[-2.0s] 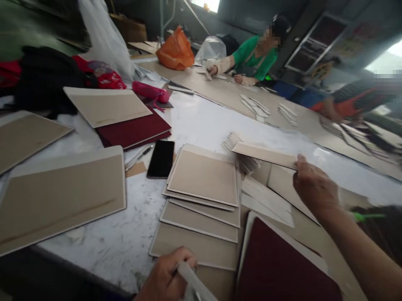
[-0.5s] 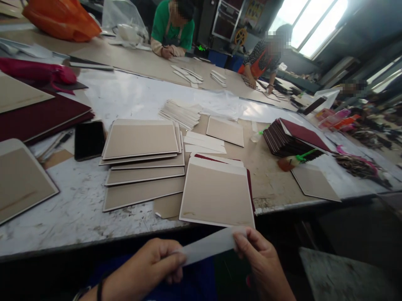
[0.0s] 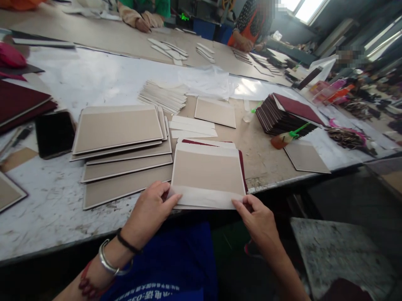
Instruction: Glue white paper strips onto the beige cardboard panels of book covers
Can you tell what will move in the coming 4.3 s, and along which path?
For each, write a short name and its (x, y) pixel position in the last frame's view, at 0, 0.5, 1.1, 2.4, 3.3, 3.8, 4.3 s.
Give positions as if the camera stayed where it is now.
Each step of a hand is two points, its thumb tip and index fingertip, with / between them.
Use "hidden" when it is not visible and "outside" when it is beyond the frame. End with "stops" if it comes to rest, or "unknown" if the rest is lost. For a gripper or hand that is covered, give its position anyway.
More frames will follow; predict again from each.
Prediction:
left hand: (181, 194)/(170, 203) (181, 193)/(172, 200) (183, 194)/(172, 199) (187, 195)/(173, 201) (185, 195)/(176, 189) stops
right hand: (234, 200)/(240, 211) (234, 198)/(243, 209) (234, 198)/(242, 208) (237, 198)/(244, 207) (239, 198)/(245, 206) (239, 198)/(246, 206) (250, 199)/(250, 204)

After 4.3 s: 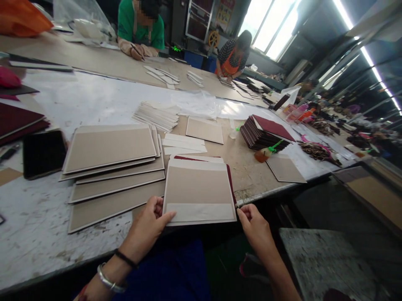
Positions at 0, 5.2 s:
right hand: (238, 210)/(239, 215) (182, 138)/(180, 140)

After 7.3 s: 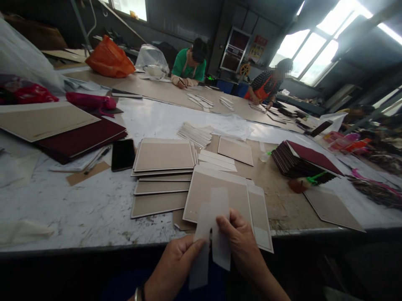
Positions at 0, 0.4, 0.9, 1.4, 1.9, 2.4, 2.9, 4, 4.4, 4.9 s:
beige-lined book cover: (219, 197) (219, 197) (219, 197) (219, 197) (219, 197) (219, 197) (219, 197) (215, 203) (216, 199) (237, 183)
white paper strip: (220, 227) (235, 241) (221, 218) (219, 214) (217, 213) (219, 216) (219, 217) (217, 217) (219, 215) (249, 205)
white paper strip: (201, 247) (156, 242) (168, 209) (177, 203) (179, 202) (180, 207) (181, 205) (181, 203) (176, 197) (191, 192)
left hand: (206, 240)/(209, 255) (180, 230)/(170, 236) (188, 204)/(183, 217) (193, 204)/(185, 215) (194, 206)/(184, 223) (196, 209)/(181, 228) (197, 210)/(186, 224) (195, 208)/(187, 220) (194, 204)/(187, 211) (215, 204)/(207, 210)
right hand: (218, 216)/(219, 223) (218, 223)/(224, 234) (207, 214)/(218, 218) (206, 211)/(217, 215) (243, 218)/(252, 225) (248, 222)/(252, 229) (248, 223)/(252, 229) (255, 222)/(251, 226) (258, 214)/(259, 222) (288, 208)/(278, 195)

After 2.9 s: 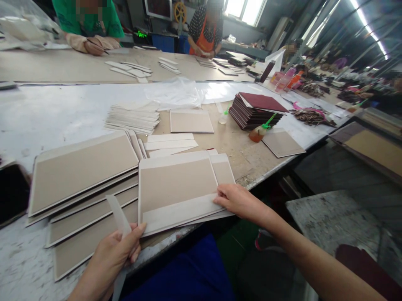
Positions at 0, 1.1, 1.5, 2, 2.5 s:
beige-lined book cover: (178, 191) (178, 192) (177, 190) (192, 165) (200, 171)
white paper strip: (180, 213) (178, 214) (177, 213) (198, 195) (208, 201)
white paper strip: (122, 227) (123, 225) (103, 228) (110, 219) (131, 237)
left hand: (148, 221)/(143, 242) (142, 222)/(142, 237) (132, 225)/(135, 230) (152, 217)/(155, 221) (159, 223)/(164, 232)
right hand: (216, 199)/(221, 202) (222, 195)/(220, 199) (220, 189)/(224, 194) (239, 181)/(229, 166) (227, 187)/(229, 173)

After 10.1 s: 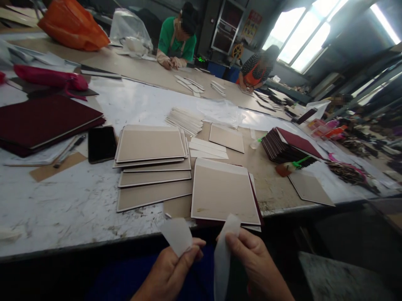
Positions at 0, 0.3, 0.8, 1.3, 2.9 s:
white paper strip: (224, 255) (203, 257) (224, 217) (221, 208) (225, 211)
white paper strip: (178, 237) (173, 227) (198, 268) (199, 258) (203, 253)
left hand: (199, 248)/(207, 244) (196, 240)/(194, 252) (190, 239)/(198, 229) (190, 227)/(197, 216) (190, 230)/(202, 212)
right hand: (225, 233)/(217, 241) (201, 255)/(204, 267) (212, 208)/(223, 217) (209, 201)/(220, 207) (252, 210)/(259, 216)

